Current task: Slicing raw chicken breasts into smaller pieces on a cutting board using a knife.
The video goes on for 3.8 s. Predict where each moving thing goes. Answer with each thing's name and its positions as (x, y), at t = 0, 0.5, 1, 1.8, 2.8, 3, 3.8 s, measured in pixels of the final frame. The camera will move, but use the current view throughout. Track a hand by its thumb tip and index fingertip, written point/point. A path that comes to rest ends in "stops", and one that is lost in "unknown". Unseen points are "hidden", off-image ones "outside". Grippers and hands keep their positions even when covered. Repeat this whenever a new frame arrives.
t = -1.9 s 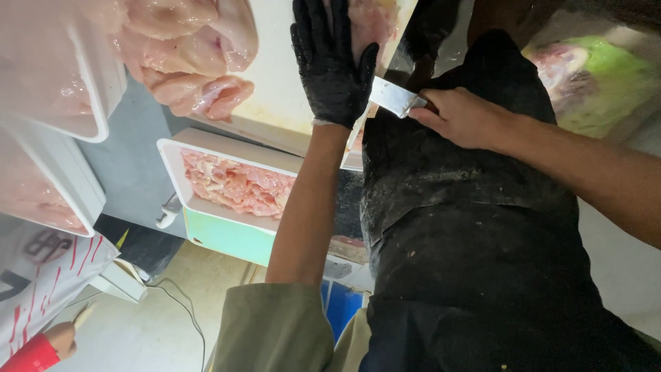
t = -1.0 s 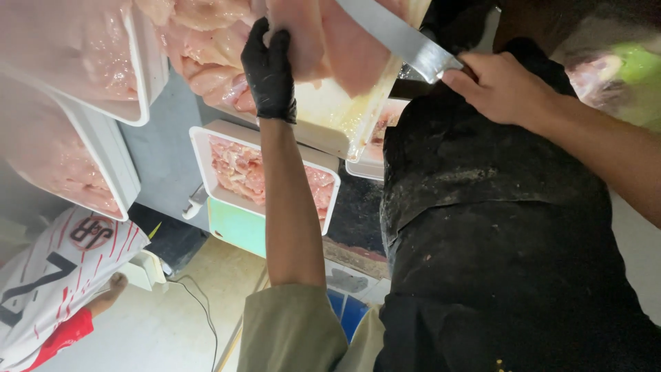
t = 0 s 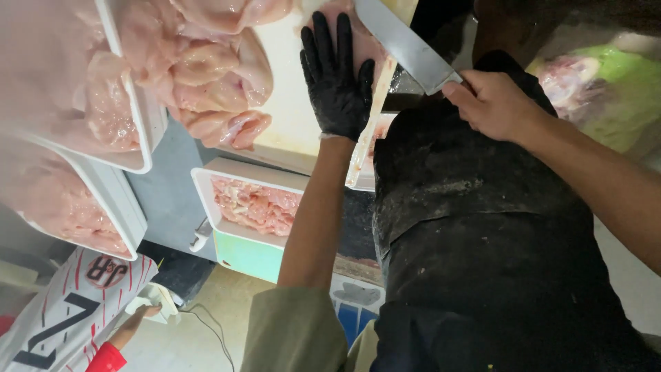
large chef's knife with brown handle: (418, 59) (386, 36) (399, 71) (386, 106) (375, 84) (355, 102) outside
raw chicken breast: (357, 43) (354, 37) (354, 42) (361, 50) (349, 81) (349, 81) (364, 75)
thin chicken slice: hidden hidden hidden hidden (283, 71) (273, 80) (247, 2)
left hand: (368, 59)/(342, 21) (377, 60)/(351, 16) (375, 61)/(351, 18) (384, 61)/(345, 19) (265, 75)/(262, 86) (248, 87)/(253, 91) (354, 58)/(356, 31)
right hand: (447, 88)/(453, 105) (404, 63)/(419, 80) (426, 94)/(443, 106) (412, 122)/(423, 131) (409, 108)/(438, 118) (383, 121)/(410, 131) outside

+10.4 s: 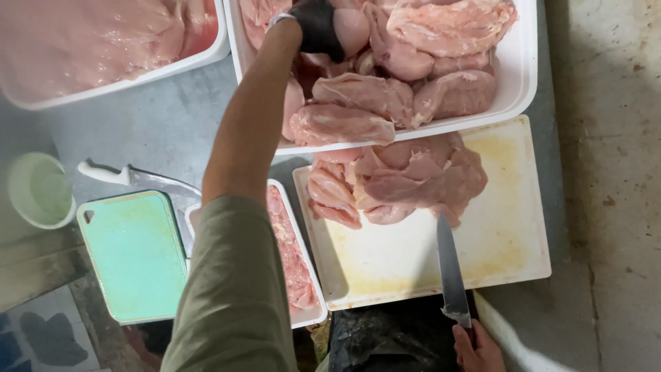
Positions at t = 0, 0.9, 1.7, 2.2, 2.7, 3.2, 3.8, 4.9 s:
large chef's knife with brown handle: (453, 289) (540, 299) (527, 327) (506, 288) (488, 303) (472, 317) (446, 317) (416, 294)
plump raw chicken breast: (347, 29) (460, 241) (474, 262) (468, 260) (475, 260) (462, 267) stops
small chicken tenderloin strip: hidden hidden hidden (478, 242) (480, 256) (467, 283) (388, 270) (393, 269)
left hand: (337, 57)/(334, 36) (459, 262)/(471, 246) (481, 253)/(482, 251) (467, 255)/(464, 244) (467, 255)/(466, 246) (460, 271)/(456, 261) (377, 281)/(368, 272) (403, 272)/(380, 255)
right hand: (456, 319)/(455, 332) (554, 339)/(562, 356) (549, 362)/(537, 366) (516, 315)/(517, 336) (504, 324)/(504, 339) (491, 339)/(491, 345) (470, 349)/(483, 360) (433, 322)/(437, 322)

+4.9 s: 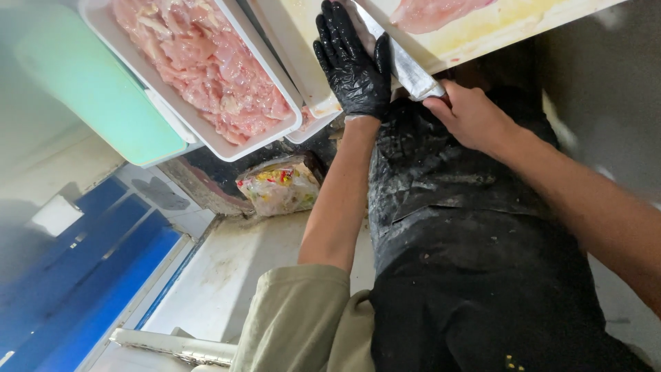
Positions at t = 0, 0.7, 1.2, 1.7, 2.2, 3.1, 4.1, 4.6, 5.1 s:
large chef's knife with brown handle: (405, 68) (426, 96) (450, 106) (471, 104) (519, 77) (621, 42) (562, 55) (513, 85) (436, 94)
plump raw chicken breast: (436, 8) (436, 8) (436, 8) (436, 8) (436, 8) outside outside outside outside
small chicken tenderloin strip: (353, 27) (357, 21) (355, 48) (362, 43) outside outside stops
small chicken trimming scrap: hidden hidden hidden hidden hidden hidden outside outside (344, 47)
left hand: (382, 37)/(336, 11) (381, 42)/(339, 14) (337, 39)/(329, 24) (360, 52)/(324, 23) outside outside outside outside (339, 59)/(335, 45)
right hand: (427, 102)/(439, 104) (452, 125)/(465, 132) (490, 141)/(500, 123) (540, 135)/(516, 99) (558, 133)/(560, 101) (625, 101)/(620, 128) (575, 104)/(564, 127) (548, 132)/(551, 143) (476, 134)/(495, 128)

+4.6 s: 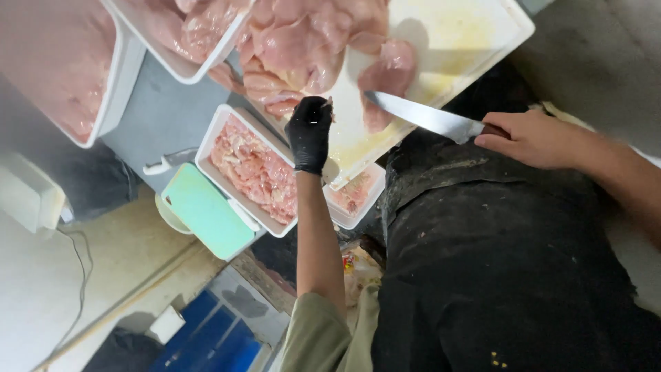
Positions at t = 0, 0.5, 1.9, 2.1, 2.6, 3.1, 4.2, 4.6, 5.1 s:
large chef's knife with brown handle: (438, 121) (397, 142) (408, 127) (412, 125) (466, 73) (484, 66) (450, 76) (461, 70) (459, 68)
small chicken trimming scrap: (328, 105) (338, 134) hidden hidden hidden hidden hidden hidden hidden
left hand: (327, 104)/(324, 104) (338, 142)/(332, 135) (361, 122)/(353, 104) (365, 166)/(364, 152) (380, 163)/(377, 155) (370, 136)/(363, 139) (398, 104)/(388, 92) (395, 109)/(384, 95) (374, 129)/(379, 117)
right hand: (476, 141)/(489, 149) (433, 159)/(448, 152) (445, 154)/(463, 150) (450, 153)/(470, 149) (498, 109)/(517, 118) (513, 106)/(523, 108) (483, 103)/(505, 111) (493, 103)/(508, 103) (496, 102)/(511, 103)

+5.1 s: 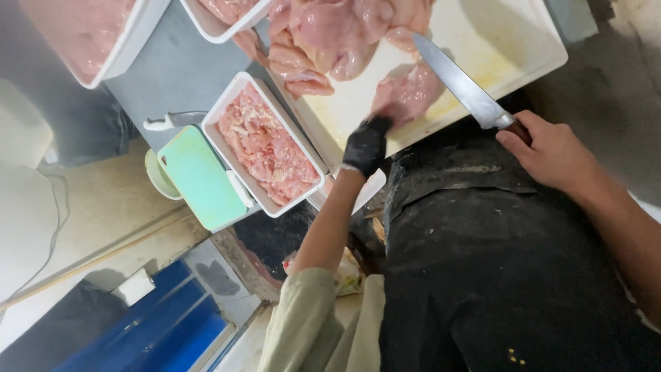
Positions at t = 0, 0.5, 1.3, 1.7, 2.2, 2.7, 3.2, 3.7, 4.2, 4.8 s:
large chef's knife with brown handle: (475, 99) (482, 122) (435, 117) (431, 138) (415, 137) (401, 190) (424, 142) (452, 134) (434, 122) (417, 129)
plump raw chicken breast: (406, 95) (415, 93) (421, 91) (422, 95) (420, 98) (419, 109) (400, 108) (416, 99) stops
thin chicken slice: hidden hidden hidden hidden hidden (409, 98) (275, 69) (300, 48) stops
left hand: (383, 138)/(389, 128) (421, 107)/(432, 80) (428, 117)/(438, 89) (425, 118)/(435, 89) (426, 124)/(431, 84) (410, 105)/(418, 74) (283, 69)/(281, 52) (415, 120)/(427, 92) stops
right hand: (503, 138)/(516, 142) (507, 148)/(514, 162) (437, 145)/(440, 154) (440, 167)/(448, 171) (425, 159)/(428, 165) (417, 208)/(423, 213) (437, 174)/(442, 184) (453, 164)/(454, 176) (436, 148)/(439, 159) (423, 153)/(428, 157)

